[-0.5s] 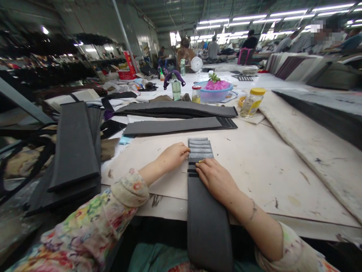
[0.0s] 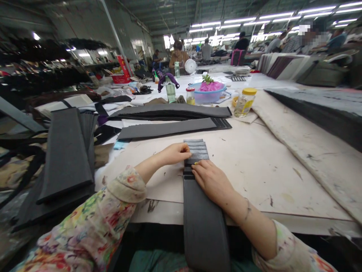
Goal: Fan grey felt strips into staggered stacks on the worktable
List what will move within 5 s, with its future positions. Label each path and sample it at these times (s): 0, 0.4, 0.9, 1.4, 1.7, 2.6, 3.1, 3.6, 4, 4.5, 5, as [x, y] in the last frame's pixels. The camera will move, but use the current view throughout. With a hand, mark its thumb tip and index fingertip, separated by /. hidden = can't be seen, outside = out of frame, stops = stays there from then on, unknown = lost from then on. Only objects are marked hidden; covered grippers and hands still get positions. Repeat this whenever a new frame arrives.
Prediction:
left hand: [191, 155]/[188, 157] [208, 153]/[212, 150] [203, 159]/[207, 158] [205, 161]/[206, 164] [194, 162]/[197, 158] [185, 164]/[190, 162] [184, 150]/[187, 149] [196, 145]/[194, 149] [204, 150]/[210, 145] [201, 153]/[206, 155] [200, 156]/[204, 156]
right hand: [194, 171]/[192, 172] [195, 171]/[193, 171] [197, 171]/[197, 173] [198, 172]/[198, 175] [197, 168]/[198, 170] [193, 164]/[193, 164] [194, 164]/[193, 163] [195, 164]/[194, 164] stops

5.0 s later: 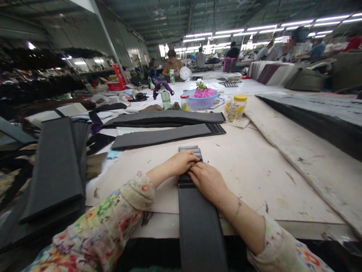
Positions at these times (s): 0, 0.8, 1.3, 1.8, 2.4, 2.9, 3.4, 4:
left hand: [195, 163]/[199, 163] [183, 164]/[186, 163] [174, 165]/[181, 165] [181, 155]/[182, 156] [201, 151]/[205, 148] [195, 156]/[199, 156] [197, 160]/[200, 161] [186, 161]/[186, 155]
right hand: [191, 172]/[191, 172] [186, 165]/[188, 163] [187, 166]/[190, 168] [189, 165]/[190, 168] [189, 165]/[190, 168] [191, 166]/[190, 167] [191, 166]/[190, 167] [187, 162]/[189, 155]

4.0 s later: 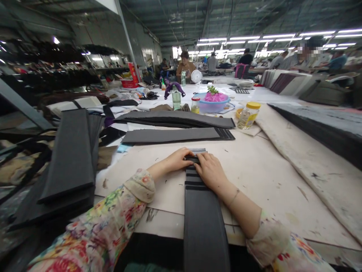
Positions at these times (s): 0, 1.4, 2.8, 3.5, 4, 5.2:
thick stack of grey felt strips: [204, 212] [205, 216] [185, 68] [181, 129] stops
thin stack of grey felt strips: hidden hidden [201, 200] [207, 208] [200, 228] [200, 222]
left hand: [193, 163]/[194, 157] [195, 212]/[187, 176] [201, 228]/[203, 205] [200, 220]/[205, 204] [191, 234]/[197, 231] [201, 173]/[202, 168]
right hand: [196, 164]/[197, 158] [207, 145]/[204, 155] [256, 17]/[249, 19] [205, 162]/[205, 161] [201, 205]/[196, 193] [201, 203]/[194, 192]

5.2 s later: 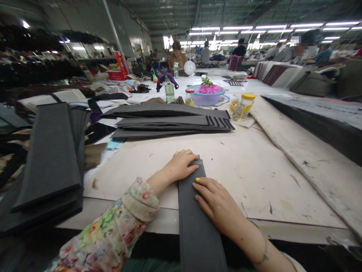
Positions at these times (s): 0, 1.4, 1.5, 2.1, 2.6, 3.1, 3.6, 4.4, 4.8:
left hand: [198, 167]/[198, 162] [189, 171]/[186, 164] [190, 171]/[186, 165] [174, 164]/[174, 166] [190, 159]/[191, 159] [189, 161]/[195, 157] [191, 160]/[197, 160] [184, 166]/[184, 159] [182, 166]/[184, 160]
right hand: [198, 197]/[191, 186] [191, 169]/[186, 162] [191, 169]/[186, 164] [188, 173]/[185, 165] [190, 173]/[188, 169] [191, 174]/[188, 171] [191, 174]/[188, 173] [193, 166]/[190, 156] [188, 166]/[185, 159]

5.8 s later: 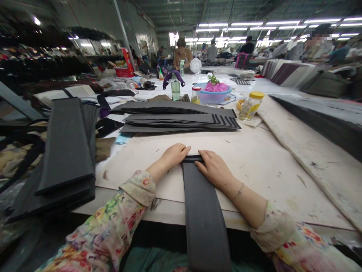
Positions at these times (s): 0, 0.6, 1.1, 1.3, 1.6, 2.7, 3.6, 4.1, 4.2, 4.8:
thin stack of grey felt strips: [204, 212] [201, 201] [201, 188] [214, 169] [166, 58] [175, 108] stops
left hand: [191, 147]/[187, 155] [191, 145]/[191, 151] [201, 164]/[205, 167] unknown
right hand: [197, 163]/[199, 151] [196, 159]/[195, 156] [206, 167]/[205, 174] [219, 150]/[219, 159] unknown

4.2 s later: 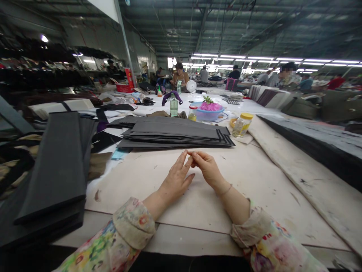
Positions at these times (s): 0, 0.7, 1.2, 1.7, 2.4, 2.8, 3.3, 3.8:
fanned stack of grey felt strips: hidden hidden hidden outside outside outside outside [305, 246]
left hand: [192, 175]/[192, 155] [185, 169]/[186, 153] [188, 175]/[191, 160] [187, 175]/[191, 160] [187, 176]/[189, 162] [187, 176]/[190, 163] [192, 182]/[197, 173] outside
right hand: [192, 156]/[187, 154] [219, 155]/[216, 150] outside unknown

